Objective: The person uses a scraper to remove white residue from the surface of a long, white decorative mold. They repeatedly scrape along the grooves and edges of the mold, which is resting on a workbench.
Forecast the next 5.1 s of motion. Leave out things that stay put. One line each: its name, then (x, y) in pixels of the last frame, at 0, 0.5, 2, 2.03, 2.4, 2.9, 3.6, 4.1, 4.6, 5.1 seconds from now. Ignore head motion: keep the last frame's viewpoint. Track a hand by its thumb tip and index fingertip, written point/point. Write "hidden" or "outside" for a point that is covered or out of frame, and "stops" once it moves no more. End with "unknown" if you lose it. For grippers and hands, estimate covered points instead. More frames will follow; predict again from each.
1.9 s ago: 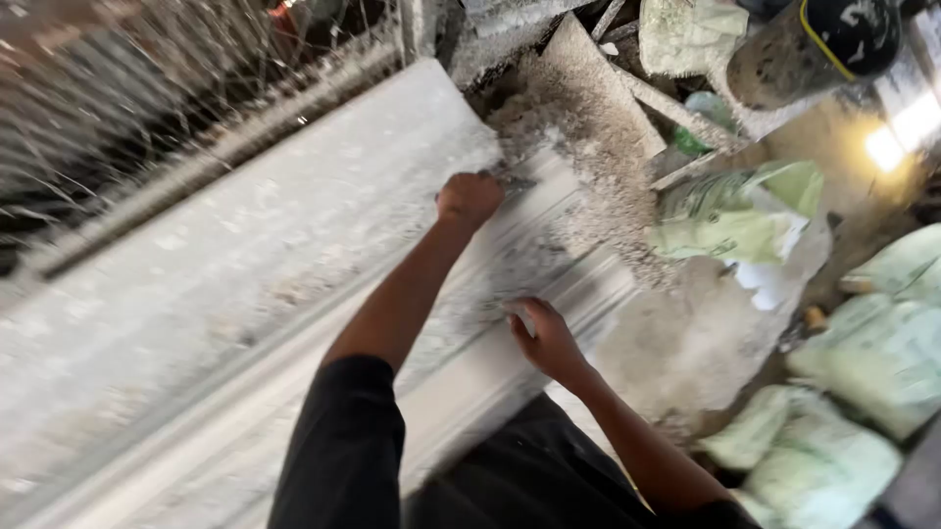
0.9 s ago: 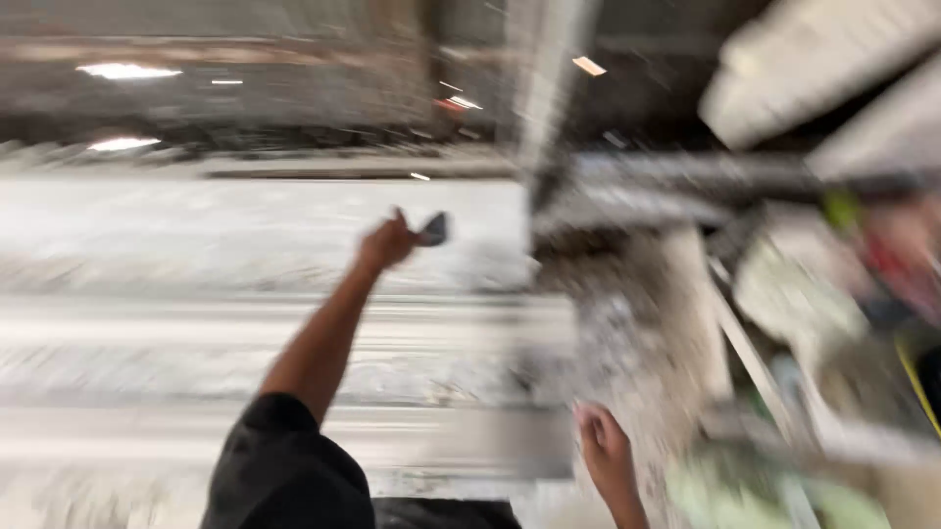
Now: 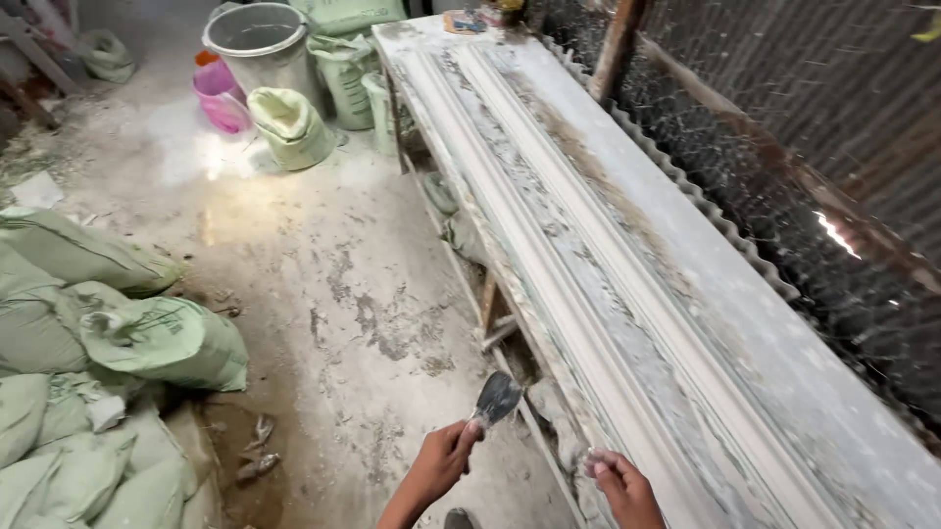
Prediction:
metal scraper: (491, 406) (369, 362) (432, 56) (433, 56) (441, 63) (442, 49) (447, 50) (449, 55) (448, 54) (439, 47)
left hand: (475, 427)/(477, 448) (363, 379)/(352, 367) (433, 63)/(433, 66) (434, 63)/(434, 66) (441, 71)/(438, 66) (444, 60)/(438, 55) (451, 59)/(446, 57) (452, 66)/(446, 62) (450, 62)/(443, 59) (442, 58)/(436, 52)
right hand: (605, 464)/(597, 454) (467, 335)/(461, 332) (496, 120)/(495, 131) (496, 120)/(496, 130) (501, 119)/(503, 124) (480, 108)/(498, 106) stops

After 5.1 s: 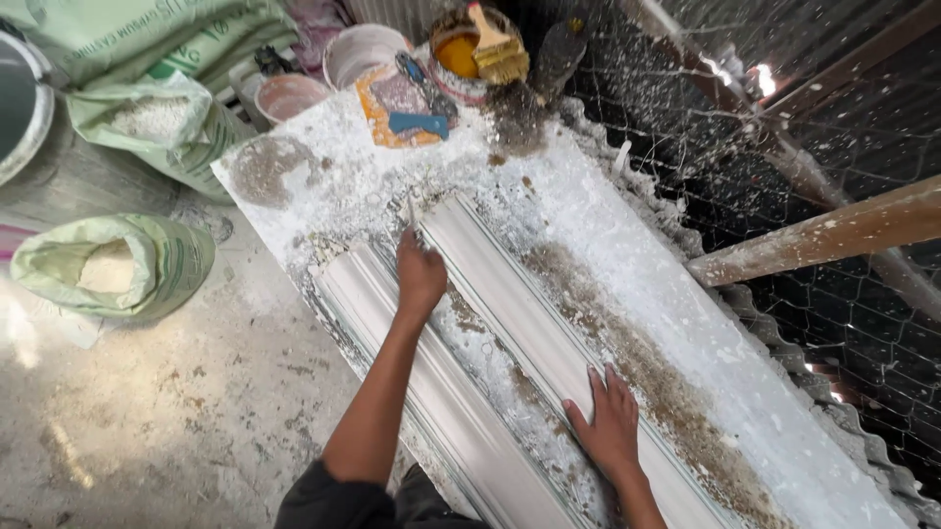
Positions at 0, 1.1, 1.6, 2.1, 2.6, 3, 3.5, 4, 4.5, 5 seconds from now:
metal scraper: (412, 220) (492, 330) (493, 315) (462, 277) (457, 331) (449, 303) (491, 313) (514, 328) (578, 409) (626, 472)
left hand: (432, 256)/(408, 231) (525, 374)/(497, 339) (522, 356)/(493, 323) (489, 315)/(456, 282) (430, 352)/(432, 328) (415, 299)/(435, 288) (446, 307)/(466, 311) (471, 321)/(487, 328) (545, 404)/(552, 407) (592, 468)/(601, 471)
right hand: (565, 399)/(592, 363) (565, 410)/(593, 375) (564, 405)/(593, 369) (565, 406)/(592, 370) (565, 412)/(592, 377) (560, 433)/(595, 416) (535, 496)/(564, 500) stops

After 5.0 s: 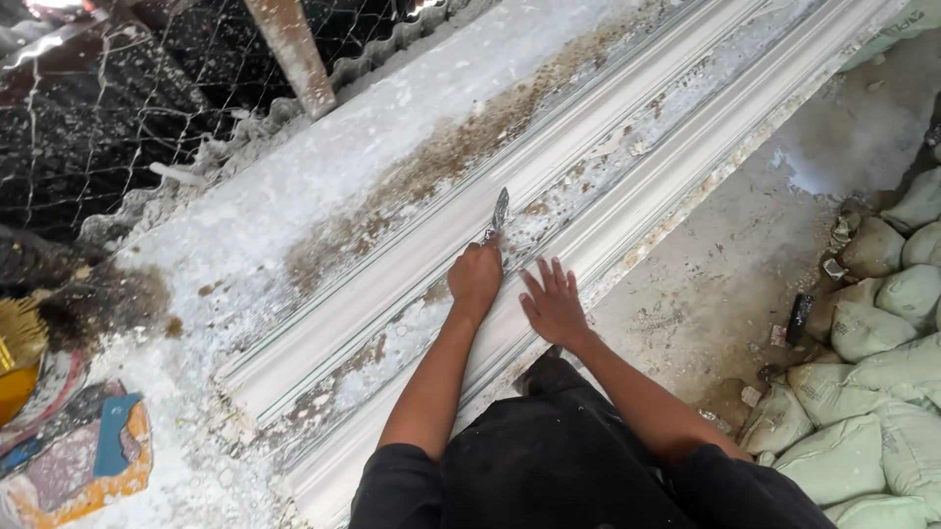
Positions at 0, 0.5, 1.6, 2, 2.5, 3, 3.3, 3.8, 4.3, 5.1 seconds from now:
metal scraper: (497, 217) (516, 201) (618, 92) (665, 50) outside outside outside outside outside outside
clump of white plaster scraps: hidden hidden hidden hidden (824, 12) outside outside outside outside hidden
left hand: (495, 248)/(498, 239) (509, 236)/(512, 224) (617, 123)/(614, 119) (665, 78)/(657, 81) outside outside outside outside outside outside
right hand: (522, 295)/(524, 269) (588, 241)/(585, 216) (646, 129)/(653, 107) (657, 121)/(657, 108) (814, 16)/(812, 6) outside outside outside outside outside

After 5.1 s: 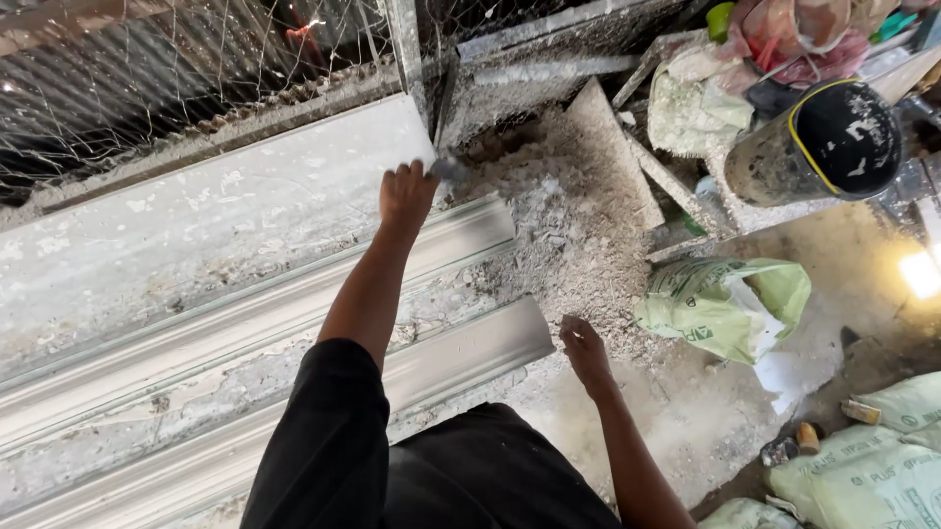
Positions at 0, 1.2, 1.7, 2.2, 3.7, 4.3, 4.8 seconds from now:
metal scraper: (444, 170) (437, 146) (388, 205) outside outside outside outside
left hand: (425, 183)/(429, 176) (430, 170)/(429, 163) (393, 243)/(373, 224) outside outside outside outside
right hand: (565, 329)/(565, 320) (617, 352)/(612, 342) (530, 310)/(526, 301) (376, 369)/(375, 366) outside outside outside

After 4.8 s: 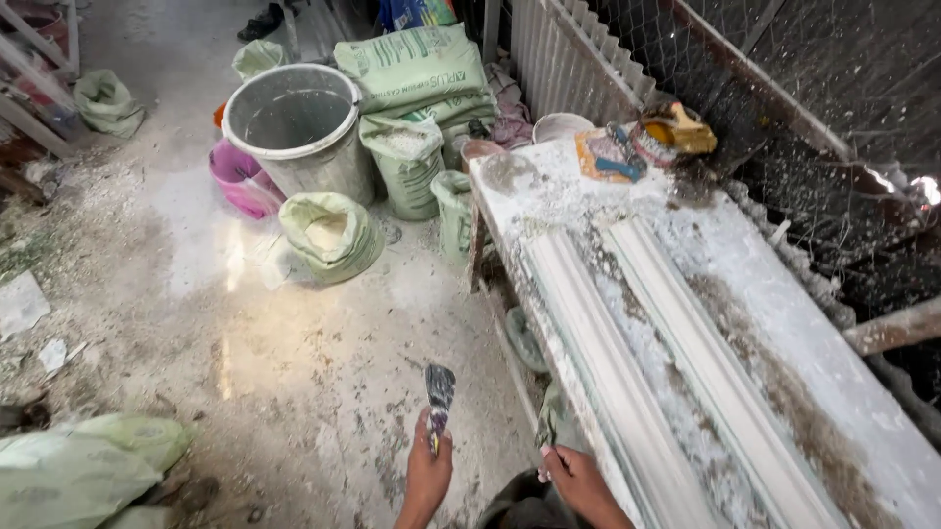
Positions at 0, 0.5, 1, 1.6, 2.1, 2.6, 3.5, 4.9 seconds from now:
metal scraper: (438, 398) (493, 294) (509, 227) (571, 263) (587, 273) (581, 262) (585, 254) (580, 266)
left hand: (445, 437)/(427, 412) (495, 322)/(486, 310) (500, 231)/(506, 247) (557, 251)/(552, 258) (571, 273)/(585, 268) (569, 252)/(574, 252) (576, 236)/(578, 226) (574, 241)/(582, 259)
right hand: (545, 457)/(550, 474) (564, 363)/(568, 364) (554, 288)/(558, 306) (572, 280)/(585, 271) (594, 293)/(602, 286) (584, 279)/(591, 271) (587, 266)/(598, 261) (616, 439)/(660, 494)

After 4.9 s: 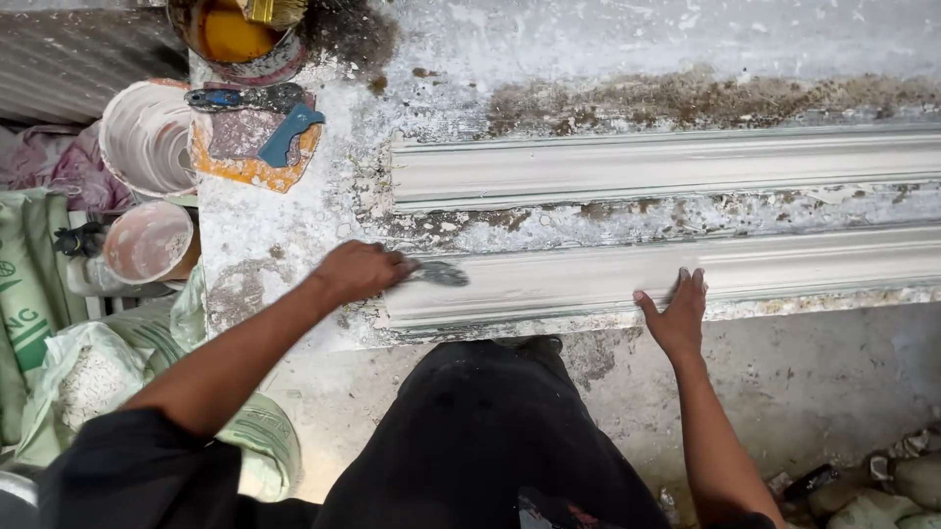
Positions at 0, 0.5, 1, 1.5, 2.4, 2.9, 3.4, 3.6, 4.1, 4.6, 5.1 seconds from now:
metal scraper: (432, 272) (445, 270) (530, 247) (750, 225) outside outside outside outside outside outside outside
left hand: (393, 271)/(418, 263) (409, 269)/(432, 261) (497, 242)/(515, 236) (716, 218)/(721, 215) outside outside outside outside outside outside outside
right hand: (634, 295)/(688, 271) (635, 292)/(689, 269) (645, 281)/(700, 262) (675, 281)/(719, 263) outside outside outside outside outside outside outside

